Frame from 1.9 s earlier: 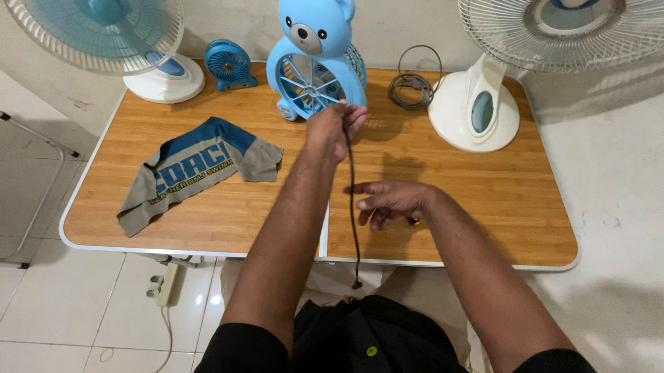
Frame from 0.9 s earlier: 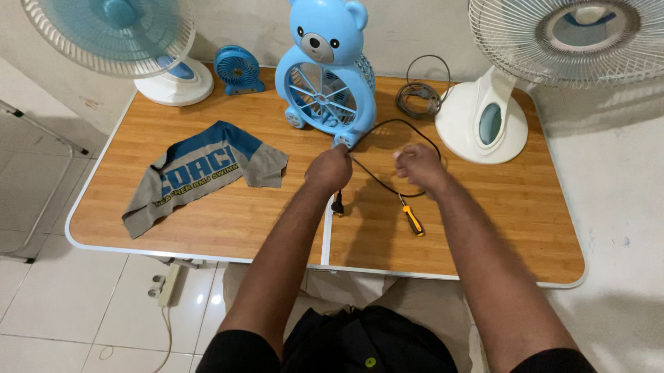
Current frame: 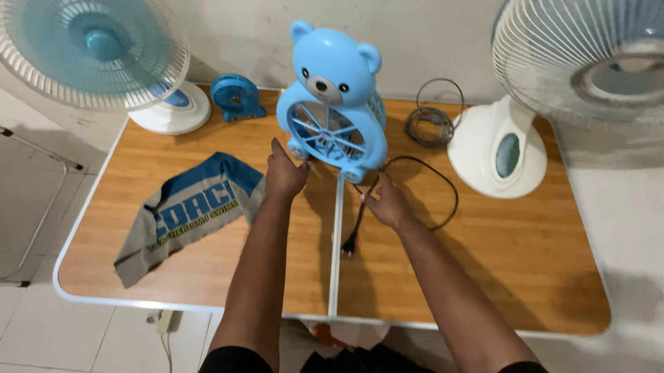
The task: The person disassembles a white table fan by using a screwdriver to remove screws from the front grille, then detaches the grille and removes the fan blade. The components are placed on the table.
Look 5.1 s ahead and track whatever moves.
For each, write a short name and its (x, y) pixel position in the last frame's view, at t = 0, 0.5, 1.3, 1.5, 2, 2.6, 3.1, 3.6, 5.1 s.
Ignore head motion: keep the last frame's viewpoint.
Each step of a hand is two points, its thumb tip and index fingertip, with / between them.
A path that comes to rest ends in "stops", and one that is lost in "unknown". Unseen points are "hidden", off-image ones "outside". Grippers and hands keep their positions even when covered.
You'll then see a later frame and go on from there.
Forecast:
blue bear-shaped fan: (332, 106) (337, 100) (330, 81) stops
black power cord with plug: (410, 171) (410, 171) (410, 171) (410, 171) (383, 178) (437, 170) stops
white table fan with blue-rimmed wire grille: (555, 93) (555, 93) (555, 93) (555, 93) (555, 93) (555, 93) (555, 93) (563, 112) (439, 164)
left hand: (309, 165)/(271, 138) (309, 151)/(300, 144) (310, 140)/(285, 125) (334, 162)/(313, 152) (367, 184)/(357, 183) (432, 152)/(417, 156) (488, 57)/(440, 47) (497, 28)/(462, 25) (295, 187)/(330, 187)
right hand: (362, 197)/(381, 171) (360, 173)/(365, 172) (361, 152)/(368, 146) (363, 155)/(369, 140) (387, 181)/(392, 163) (454, 188)/(465, 174) (579, 164)/(616, 157) outside/(643, 151) outside/(654, 133)

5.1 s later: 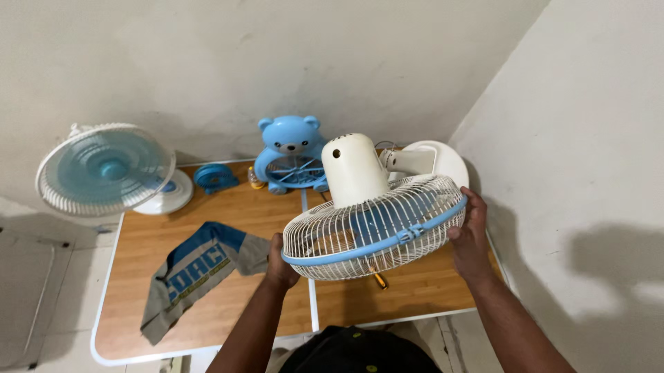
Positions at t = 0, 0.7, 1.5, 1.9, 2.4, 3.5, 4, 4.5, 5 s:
white table fan with blue-rimmed wire grille: (376, 202) (352, 217) (346, 222) (345, 219) (351, 211) (350, 206) (348, 204) (342, 202) (342, 201)
orange and black screwdriver: (380, 280) hidden hidden hidden hidden (379, 268) (348, 240) (304, 254) (305, 252)
left hand: (284, 233)/(308, 228) (263, 262)/(286, 261) (260, 269)/(281, 268) (256, 267)/(273, 266) (291, 295)/(273, 249) (302, 294)/(278, 239) (295, 278)/(280, 245) (291, 277)/(282, 249) (293, 277)/(284, 250)
right hand: (453, 228)/(464, 187) (382, 270)/(401, 215) (351, 277)/(369, 224) (346, 273)/(366, 222) (339, 271)/(361, 221) (380, 278)/(381, 272) (352, 245)/(345, 235) (310, 259)/(304, 248) (307, 258)/(306, 252)

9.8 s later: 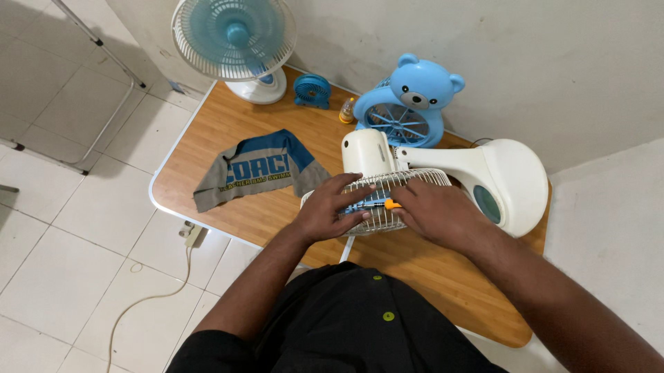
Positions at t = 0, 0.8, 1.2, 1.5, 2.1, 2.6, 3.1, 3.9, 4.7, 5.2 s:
right hand: (396, 215)/(397, 197) (423, 171)/(427, 207) (410, 170)/(421, 204) (405, 176)/(416, 208) (403, 200)/(401, 193) (396, 190)/(393, 187) (398, 180)/(398, 181) (394, 193)/(396, 200) (397, 209)/(399, 199) (397, 208)/(395, 195)

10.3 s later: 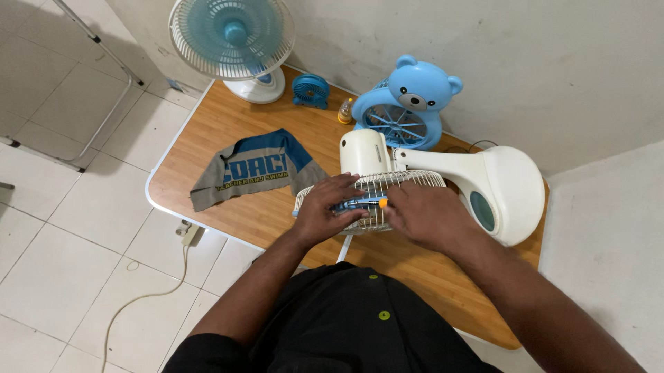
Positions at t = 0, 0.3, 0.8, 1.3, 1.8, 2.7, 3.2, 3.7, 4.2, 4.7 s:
right hand: (387, 212)/(393, 197) (393, 212)/(393, 203) (395, 211)/(391, 199) (386, 211)/(392, 201) (383, 208)/(388, 198) (404, 182)/(415, 203) (405, 186)/(405, 193) (401, 194)/(402, 200) (398, 200)/(398, 191) (398, 201)/(398, 189)

